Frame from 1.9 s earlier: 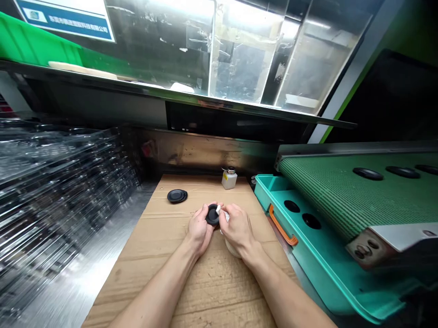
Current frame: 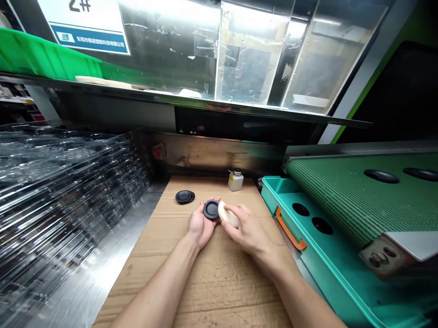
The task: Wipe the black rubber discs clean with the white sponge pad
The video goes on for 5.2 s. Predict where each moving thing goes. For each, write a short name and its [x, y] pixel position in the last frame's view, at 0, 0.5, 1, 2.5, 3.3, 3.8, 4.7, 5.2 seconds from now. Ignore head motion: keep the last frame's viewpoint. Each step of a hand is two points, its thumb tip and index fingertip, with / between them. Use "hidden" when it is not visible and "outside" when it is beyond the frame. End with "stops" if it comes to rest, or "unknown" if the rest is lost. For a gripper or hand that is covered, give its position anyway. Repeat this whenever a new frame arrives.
black rubber disc: [212, 210] [213, 212] [214, 210] [218, 214] [220, 215] [220, 212] [219, 202] [225, 208]
white half-round sponge pad: [227, 214] [221, 208] [223, 208] [227, 203] [227, 202] [237, 202] [235, 206] [239, 213]
small white cloth: [254, 219] [265, 224] stops
left hand: [206, 201]/[214, 197] [210, 204]/[220, 201] [212, 204]/[221, 202] [214, 206]/[220, 205] [216, 207]/[223, 204] [215, 207]/[222, 204] [220, 206]/[214, 193] [231, 218]/[214, 193]
right hand: [226, 224]/[223, 211] [217, 221]/[214, 210] [221, 220]/[218, 209] [227, 209]/[229, 204] [225, 209]/[228, 202] [238, 202]/[240, 196] [237, 207]/[237, 200] [235, 212]/[234, 203]

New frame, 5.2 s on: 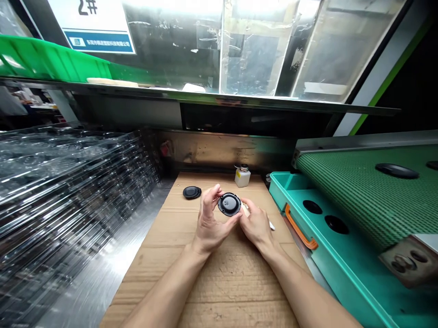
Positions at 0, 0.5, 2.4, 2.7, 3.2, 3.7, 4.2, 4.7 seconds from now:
black rubber disc: [229, 204] [222, 210] hidden [177, 224] stops
black rubber disc: [396, 170] [396, 170] [391, 159] [214, 201] [230, 216] [219, 210] [217, 209] [222, 210]
white half-round sponge pad: [244, 210] [238, 207] hidden [225, 214] [258, 231] stops
small white cloth: [272, 225] [272, 225] [272, 225] [272, 225] [251, 199] [241, 167] [223, 202] [220, 213]
left hand: [235, 213]/[218, 188] [231, 212]/[227, 210] [380, 160]/[367, 151] [220, 194]/[221, 188] [233, 206]/[235, 205] [212, 195]/[222, 198] [213, 199]/[220, 198] [219, 200]/[225, 200]
right hand: [240, 208]/[240, 199] [239, 208]/[239, 201] [239, 211]/[239, 210] [237, 212]/[240, 212] [255, 199]/[252, 200] [244, 167]/[243, 169] [227, 200]/[225, 200] [224, 211]/[222, 213]

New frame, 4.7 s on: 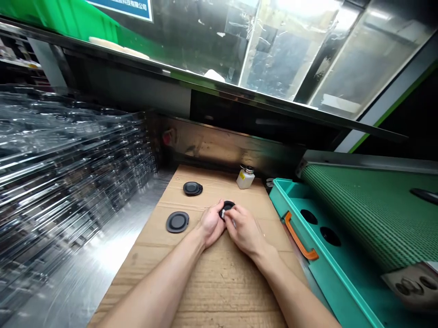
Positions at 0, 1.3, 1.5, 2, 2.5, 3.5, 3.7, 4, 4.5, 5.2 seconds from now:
small white cloth: [224, 214] [231, 202] [237, 204] [231, 209] [223, 212] [238, 205] [235, 206] [235, 205] [233, 202] [234, 201]
right hand: [229, 213]/[226, 214] [234, 207]/[230, 206] [237, 207]/[234, 209] [232, 210]/[229, 211] [227, 215]/[224, 217] [237, 208]/[235, 210] [235, 209]/[233, 212] [228, 212]/[225, 213] [233, 208]/[231, 210] [234, 207]/[232, 210]

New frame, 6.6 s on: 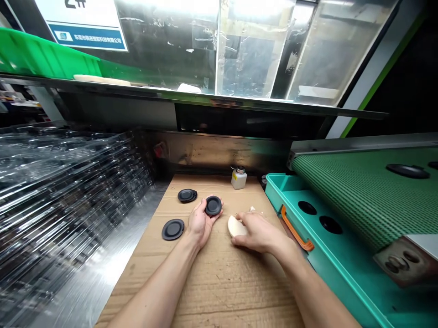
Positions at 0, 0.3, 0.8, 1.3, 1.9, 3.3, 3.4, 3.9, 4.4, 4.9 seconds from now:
black rubber disc: [213, 206] [218, 211] [219, 215] [219, 208] [221, 213] [218, 214] [215, 214] [219, 220] [221, 214] [216, 211]
white half-round sponge pad: [236, 228] [229, 212] [223, 206] [218, 216] [227, 228] [225, 202] [218, 213] [223, 210] [231, 200] [239, 202]
left hand: [207, 199]/[213, 196] [213, 201]/[222, 199] [217, 203]/[224, 203] [216, 203]/[224, 203] [219, 203]/[227, 204] [216, 204]/[224, 203] [215, 204]/[225, 202] [221, 206]/[229, 206] [214, 204]/[224, 203] [212, 204]/[222, 203]
right hand: [237, 240]/[240, 228] [229, 219]/[230, 209] [223, 214]/[224, 210] [221, 217]/[223, 211] [227, 218]/[229, 221] [225, 207]/[228, 205] [223, 207]/[226, 199] [228, 206]/[230, 195] [227, 207]/[230, 196] [244, 199]/[243, 195]

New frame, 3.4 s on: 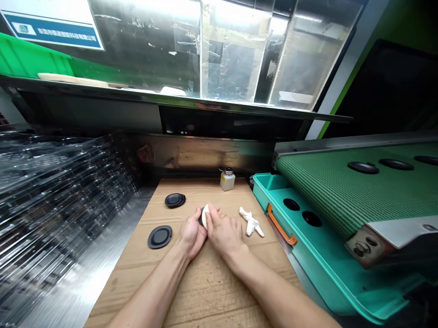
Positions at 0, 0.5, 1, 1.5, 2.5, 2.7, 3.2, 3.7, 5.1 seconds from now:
black rubber disc: [203, 217] [207, 223] [209, 216] [203, 214] [209, 218] [203, 218] [201, 211] [216, 217] [216, 220]
white half-round sponge pad: [205, 216] [210, 213] [217, 202] [226, 203] [214, 211] [206, 220] [220, 215] hidden hidden
left hand: [202, 207]/[212, 205] [209, 209]/[216, 208] [201, 207]/[211, 205] [199, 207]/[210, 206] [205, 208]/[214, 208] [202, 208]/[212, 206] [196, 204]/[204, 198] [229, 225]/[208, 191] [226, 226]/[218, 199]
right hand: [211, 210]/[213, 201] [215, 208]/[217, 197] [214, 209]/[218, 198] [231, 200]/[231, 196] [217, 208]/[215, 208] [215, 209]/[214, 205] [224, 209]/[225, 210] [224, 212]/[225, 215] [224, 215]/[225, 218]

